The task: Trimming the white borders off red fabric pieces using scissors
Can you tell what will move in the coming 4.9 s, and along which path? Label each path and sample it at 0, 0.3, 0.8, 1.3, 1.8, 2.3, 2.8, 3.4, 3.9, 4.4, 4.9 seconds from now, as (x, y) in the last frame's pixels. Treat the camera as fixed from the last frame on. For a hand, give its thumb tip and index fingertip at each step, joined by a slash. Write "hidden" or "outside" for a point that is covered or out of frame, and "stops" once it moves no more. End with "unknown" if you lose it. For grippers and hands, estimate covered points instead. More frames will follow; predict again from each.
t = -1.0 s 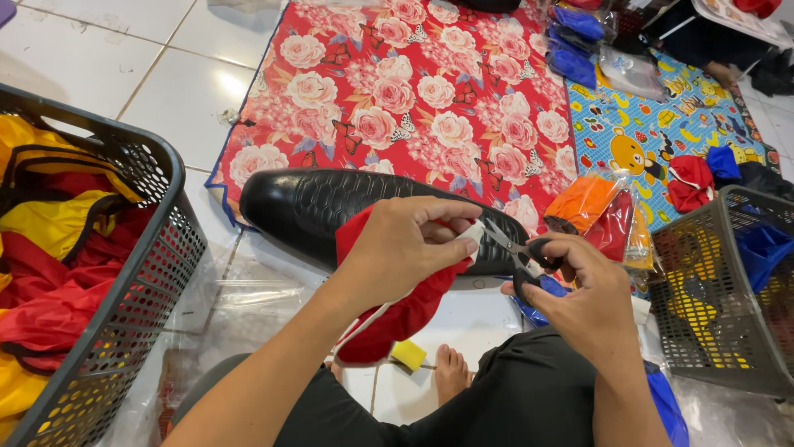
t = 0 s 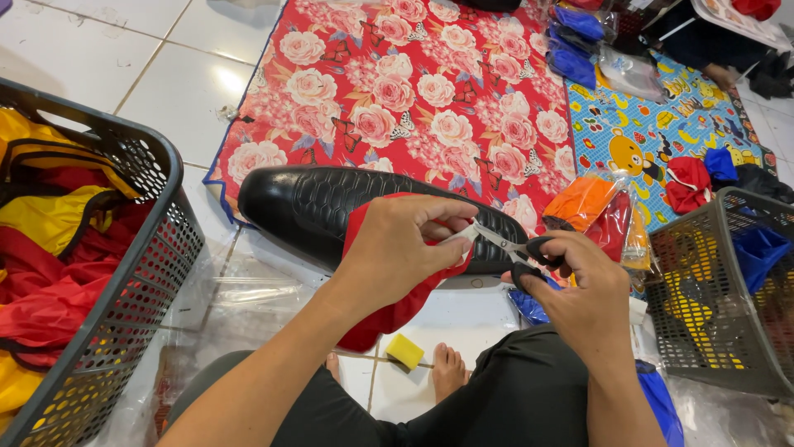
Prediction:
red fabric piece with white border: (397, 302) (399, 304) (411, 277) (430, 267) (409, 269) (412, 261) (412, 268) (252, 177) (261, 220) (256, 196) (329, 222)
black-handled scissors: (516, 252) (515, 250) (530, 243) (531, 236) (529, 235) (520, 239) (500, 258) (464, 318) (463, 274) (451, 323) (347, 346)
left hand: (464, 249)/(470, 212) (459, 246)/(467, 208) (457, 229)/(466, 197) (452, 212)/(457, 183) (434, 207)/(446, 165) (445, 204)/(451, 167) (441, 193)/(444, 151) (339, 131)/(321, 95) (360, 157)/(330, 95) (330, 159)/(341, 116) (318, 150)/(328, 115)
right hand: (513, 271)/(536, 254) (512, 263)/(534, 252) (519, 259)/(544, 253) (512, 261)/(542, 237) (510, 260)/(536, 235) (504, 268)/(527, 242) (499, 280)/(513, 255) (484, 337)/(470, 308) (478, 295)/(476, 264) (456, 310)/(455, 304) (376, 357)/(366, 343)

